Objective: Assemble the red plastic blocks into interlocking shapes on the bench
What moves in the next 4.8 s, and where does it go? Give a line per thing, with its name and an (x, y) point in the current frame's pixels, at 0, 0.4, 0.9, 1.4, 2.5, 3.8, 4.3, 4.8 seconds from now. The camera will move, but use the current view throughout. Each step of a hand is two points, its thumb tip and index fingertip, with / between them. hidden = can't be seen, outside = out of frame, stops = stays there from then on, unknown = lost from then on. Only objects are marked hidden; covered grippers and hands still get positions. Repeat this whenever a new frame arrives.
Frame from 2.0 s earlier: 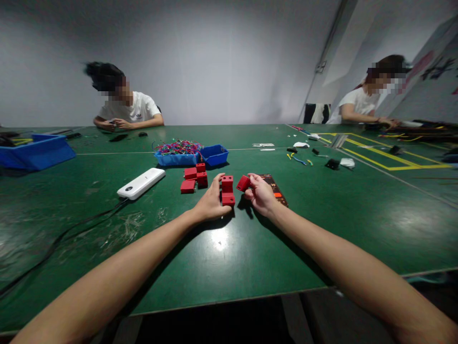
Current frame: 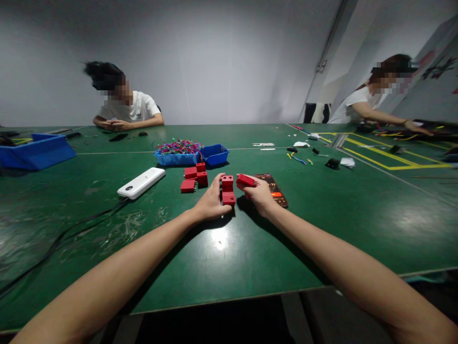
right hand: (238, 187)/(238, 178) (236, 185)/(236, 178) (235, 184)/(239, 172) (238, 184)/(246, 171) (238, 187)/(238, 177) (234, 187)/(235, 179) (237, 183)/(241, 183) (239, 178)/(240, 182)

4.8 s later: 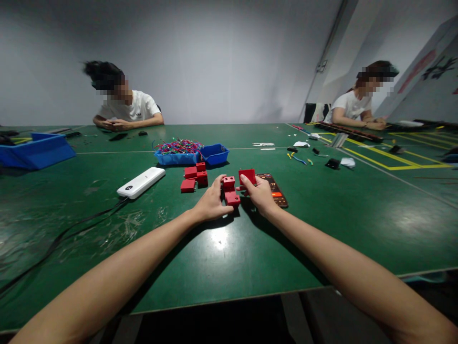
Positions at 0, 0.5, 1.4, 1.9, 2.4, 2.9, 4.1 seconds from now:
flat red block with metal pins: (248, 177) (244, 179) (245, 178) (243, 181) (242, 191) (243, 190) (239, 191)
right hand: (239, 177)/(240, 182) (249, 169)/(241, 178) (239, 180)/(248, 169) (235, 180)/(244, 179) (238, 179)/(248, 188) (235, 185)/(247, 191) (235, 180)/(241, 193)

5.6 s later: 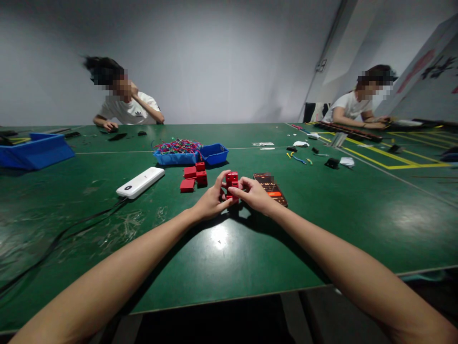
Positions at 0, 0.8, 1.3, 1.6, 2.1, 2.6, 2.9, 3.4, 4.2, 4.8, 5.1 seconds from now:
flat red block with metal pins: (187, 185) (187, 185) hidden hidden hidden hidden (219, 193) (219, 191) (219, 191) (217, 185) (217, 185)
left hand: (235, 201)/(230, 172) (226, 190)/(222, 165) (211, 174)/(193, 159) (215, 181)/(193, 163) (205, 187)/(203, 165) (220, 195)/(218, 176) (224, 196)/(220, 176) (222, 194)/(225, 172) (235, 208)/(228, 174) (231, 201)/(218, 172) (231, 202)/(220, 172)
right hand: (229, 190)/(241, 192) (232, 184)/(234, 173) (234, 184)/(236, 173) (234, 184)/(236, 173) (233, 184)/(235, 174) (230, 186)/(233, 174) (229, 188)/(233, 174) (227, 192)/(231, 174) (228, 193)/(229, 175) (234, 200)/(230, 186) (234, 200)/(227, 185)

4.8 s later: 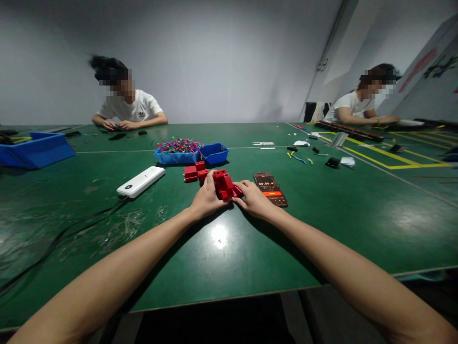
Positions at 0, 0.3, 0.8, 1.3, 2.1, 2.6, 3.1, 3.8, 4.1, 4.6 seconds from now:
flat red block with metal pins: (237, 191) (238, 191) (240, 192) (244, 181) (244, 179) (243, 179) stops
right hand: (235, 199)/(231, 185) (235, 199)/(228, 185) (237, 201)/(237, 188) (238, 187)/(241, 173) (247, 183)/(244, 175) (239, 180)/(243, 177) (245, 183)/(244, 175) (238, 184)/(245, 178) (239, 182)/(243, 179) (240, 180)/(238, 172)

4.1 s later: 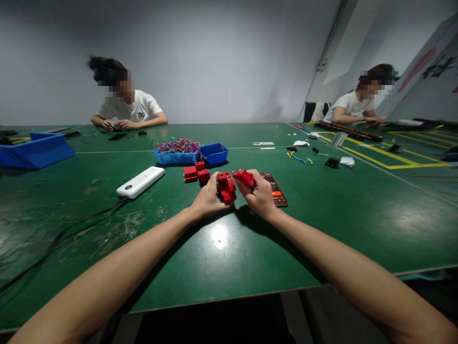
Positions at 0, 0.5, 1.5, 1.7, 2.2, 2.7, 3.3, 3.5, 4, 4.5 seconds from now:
right hand: (238, 182)/(242, 179) (240, 180)/(237, 172) (239, 178)/(245, 167) (240, 179)/(246, 168) (240, 182)/(245, 174) (240, 184)/(244, 176) (240, 176)/(242, 174) (240, 175)/(243, 174) (240, 177)/(247, 173) (240, 174)/(246, 173)

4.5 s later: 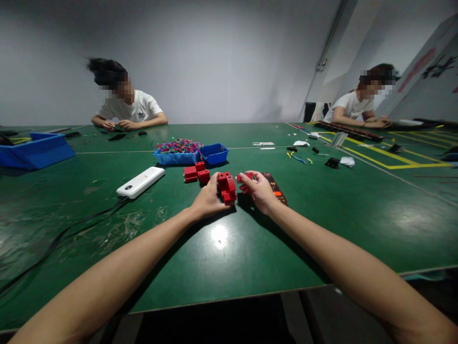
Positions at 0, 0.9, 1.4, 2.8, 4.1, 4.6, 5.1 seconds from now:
red interlocking block assembly: (228, 189) (227, 190) (228, 190) (228, 190) (229, 191) (232, 196) (230, 199)
flat red block with metal pins: (245, 180) (247, 180) (246, 177) (246, 179) (244, 180) (239, 176) (230, 190)
left hand: (233, 204)/(224, 173) (233, 205)/(224, 172) (233, 205)/(224, 172) (234, 206)/(225, 173) (236, 205)/(228, 180) (239, 211)/(231, 186) (236, 211)/(233, 184)
right hand: (240, 174)/(246, 173) (238, 180)/(250, 176) (236, 184)/(242, 174) (236, 180)/(246, 175) (247, 172)/(249, 180) (242, 175)/(250, 177) (231, 198)/(235, 195)

